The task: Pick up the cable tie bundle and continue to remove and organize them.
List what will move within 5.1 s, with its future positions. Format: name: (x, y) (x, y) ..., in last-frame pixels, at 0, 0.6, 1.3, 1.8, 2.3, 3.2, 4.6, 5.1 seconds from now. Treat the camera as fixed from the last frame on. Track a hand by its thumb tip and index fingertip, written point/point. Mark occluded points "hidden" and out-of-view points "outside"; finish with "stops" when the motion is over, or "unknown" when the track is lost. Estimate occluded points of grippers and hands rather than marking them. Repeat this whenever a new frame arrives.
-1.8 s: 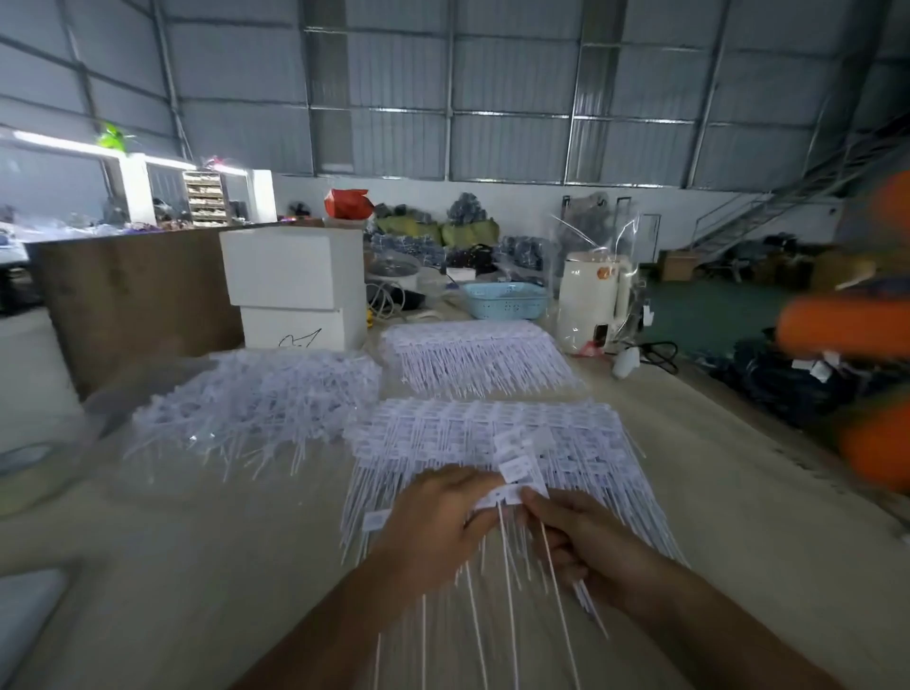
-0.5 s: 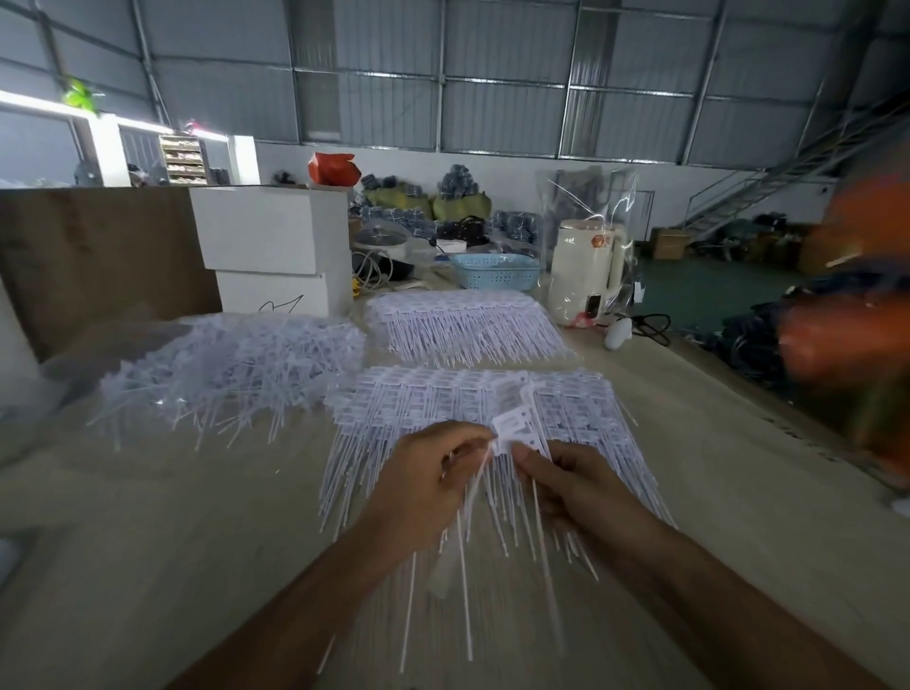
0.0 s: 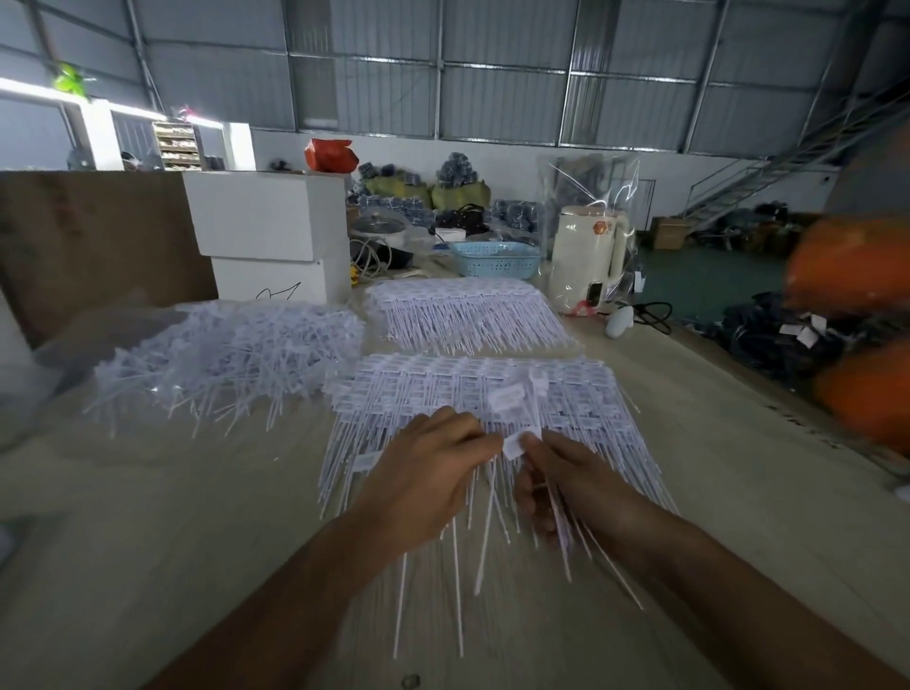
white cable tie bundle: (515, 448) (502, 444) (504, 470) (505, 466) (506, 461) (510, 447) (512, 436) (501, 422)
left hand: (456, 462)/(496, 443) (499, 454)/(489, 427) (473, 475)/(492, 431) (493, 482)/(477, 477) (500, 490)/(500, 454) (481, 462)/(498, 459) (497, 456)/(513, 429) (472, 425)/(483, 396)
right hand: (518, 432)/(518, 470) (521, 430)/(517, 461) (508, 453)/(519, 479) (520, 438)/(517, 466) (510, 463)/(536, 480) (512, 455)/(548, 476) (532, 424)/(526, 454) (530, 422)/(513, 464)

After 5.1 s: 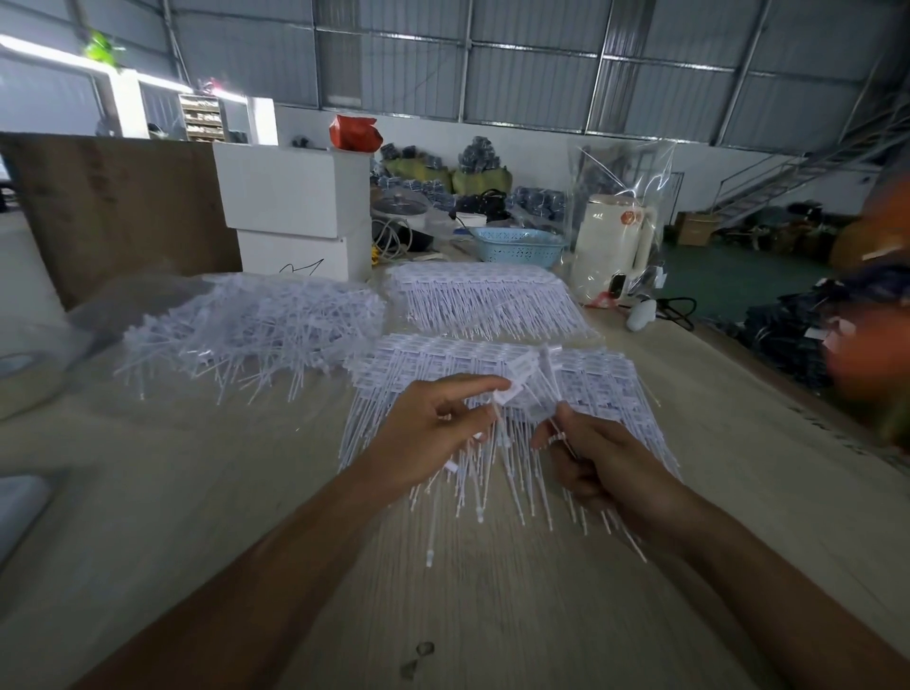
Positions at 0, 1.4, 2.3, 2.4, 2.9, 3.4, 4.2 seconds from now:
left hand: (496, 408)/(509, 379) (500, 423)/(512, 404) (492, 405)/(504, 412) (487, 401)/(505, 411) (499, 430)/(512, 401) (528, 442)/(516, 414) (503, 416)/(501, 417)
right hand: (556, 407)/(535, 448) (539, 418)/(540, 447) (538, 419)/(562, 463) (537, 423)/(557, 466) (558, 409)/(566, 454) (534, 413)/(546, 455) (548, 409)/(540, 444)

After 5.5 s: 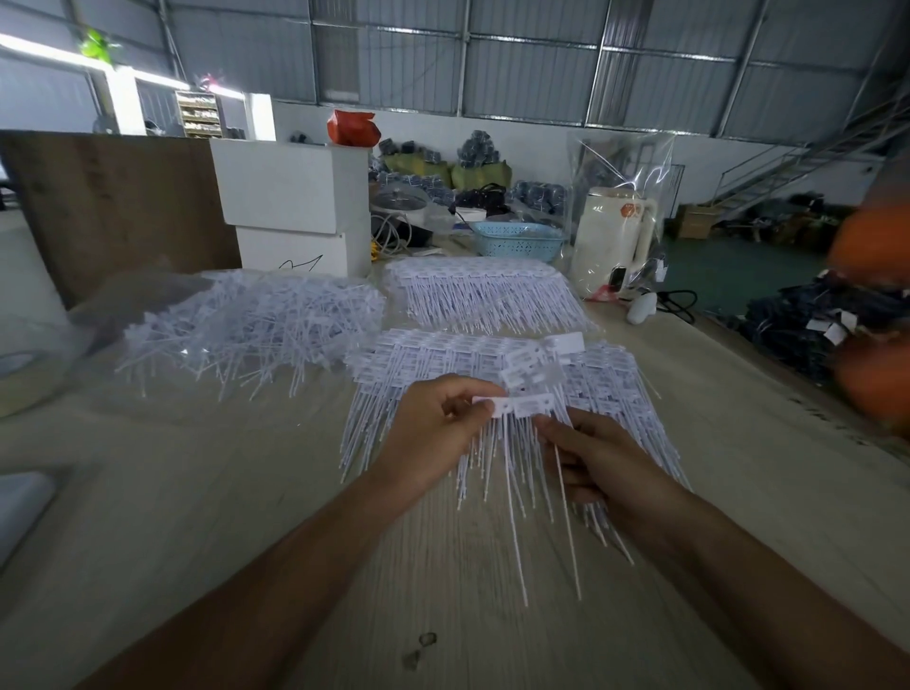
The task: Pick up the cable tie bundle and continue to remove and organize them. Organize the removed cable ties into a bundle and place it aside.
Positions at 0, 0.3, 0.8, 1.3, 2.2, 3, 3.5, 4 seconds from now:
white cable tie bundle: (537, 407) (533, 409) (529, 412) (531, 406) (488, 374) (342, 413) (237, 339) hidden
clear plastic bag of loose cable ties: (250, 326) (250, 326) (250, 326) (250, 326) (250, 326) (235, 318) (212, 315) (188, 307)
left hand: (487, 404)/(502, 395) (490, 404)/(502, 399) (494, 398)/(487, 368) (517, 386)/(482, 341) (390, 322)/(380, 314) (193, 328)/(198, 319) (195, 275)/(195, 261) (179, 291)/(163, 256)
right hand: (534, 417)/(560, 446) (527, 422)/(545, 456) (520, 423)/(514, 447) (515, 426)/(506, 462) (520, 422)/(516, 457) (386, 436)/(387, 475) (256, 364)/(235, 381) (166, 280)/(131, 308)

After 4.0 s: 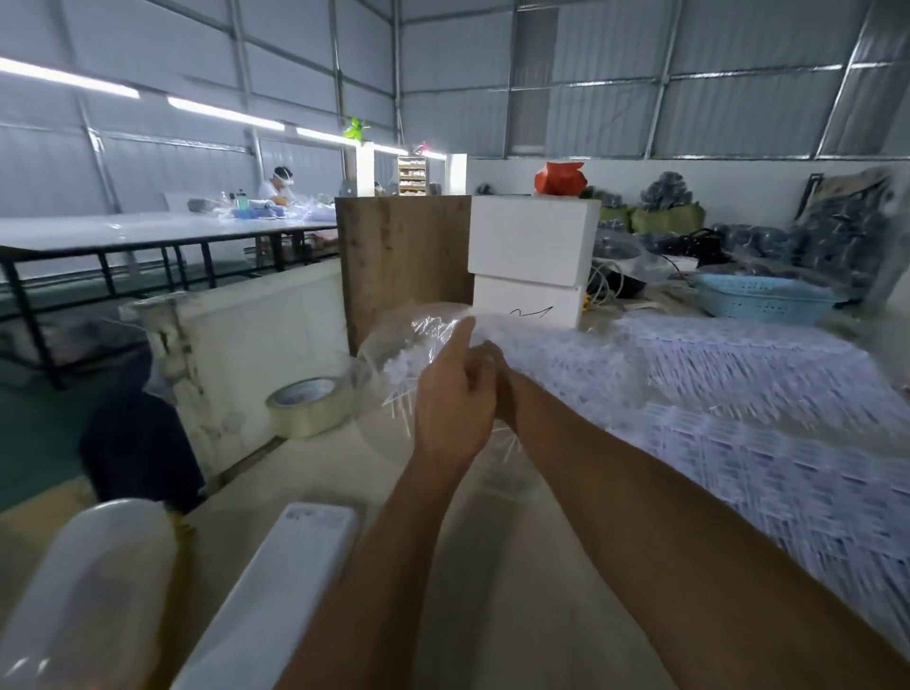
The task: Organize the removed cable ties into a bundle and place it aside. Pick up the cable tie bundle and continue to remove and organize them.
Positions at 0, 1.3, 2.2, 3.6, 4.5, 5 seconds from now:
white cable tie strip: hidden (877, 483) outside (777, 528) (773, 579) (768, 595)
clear plastic bag of loose cable ties: (498, 370) (599, 416) stops
left hand: (479, 348)/(466, 312) (696, 426)/(708, 418) (789, 373)/(786, 360) outside outside outside
right hand: (462, 334)/(435, 360) outside outside outside outside outside

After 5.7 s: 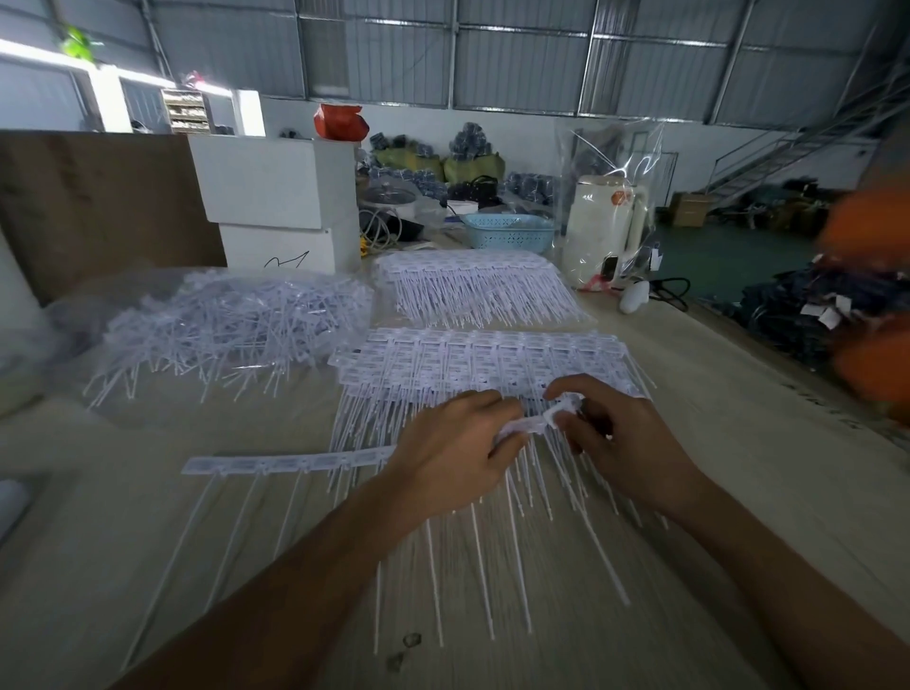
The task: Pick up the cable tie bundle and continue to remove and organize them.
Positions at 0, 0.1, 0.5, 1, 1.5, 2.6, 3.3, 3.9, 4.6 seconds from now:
white cable tie strip: (387, 458) (384, 459) (388, 446) (402, 436) (400, 434) (395, 434) (416, 434) (408, 425) (405, 438)
left hand: (526, 427)/(518, 426) (528, 426)/(521, 426) (541, 432)/(533, 418) (520, 432)/(533, 397) (516, 420)/(529, 416) (500, 428)/(534, 410) (537, 433)/(541, 404) (520, 421)/(527, 389) (520, 418)/(514, 435)
right hand: (560, 411)/(547, 397) (567, 407)/(553, 404) (561, 408)/(545, 414) (555, 405)/(555, 432) (541, 425)/(540, 435) (547, 414)/(535, 410) (538, 408)/(579, 440) (555, 397)/(587, 433) (543, 421)/(562, 428)

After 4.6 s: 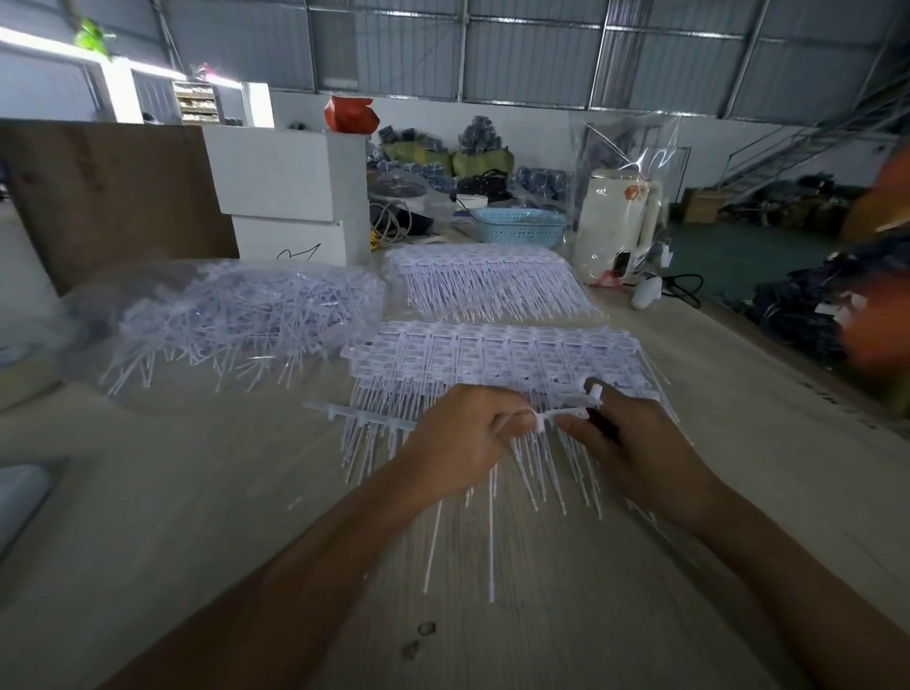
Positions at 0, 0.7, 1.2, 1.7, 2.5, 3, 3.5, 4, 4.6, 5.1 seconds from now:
white cable tie strip: (419, 430) (414, 434) (424, 437) (435, 442) (438, 445) (445, 435) (429, 431) (433, 437) (464, 435) (461, 446)
left hand: (534, 412)/(528, 428) (515, 424)/(556, 407) (552, 428)/(541, 394) (535, 444)/(545, 392) (528, 426)/(534, 437) (525, 401)/(541, 382) (515, 412)/(544, 401) (555, 432)/(546, 386) (533, 427)/(537, 398) (521, 424)/(519, 449)
right hand: (558, 415)/(578, 422) (572, 411)/(578, 426) (572, 383)/(586, 429) (567, 399)/(583, 431) (556, 417)/(568, 436) (566, 404)/(583, 429) (575, 400)/(580, 421) (554, 401)/(571, 442) (560, 401)/(565, 435) (556, 420)/(564, 434)

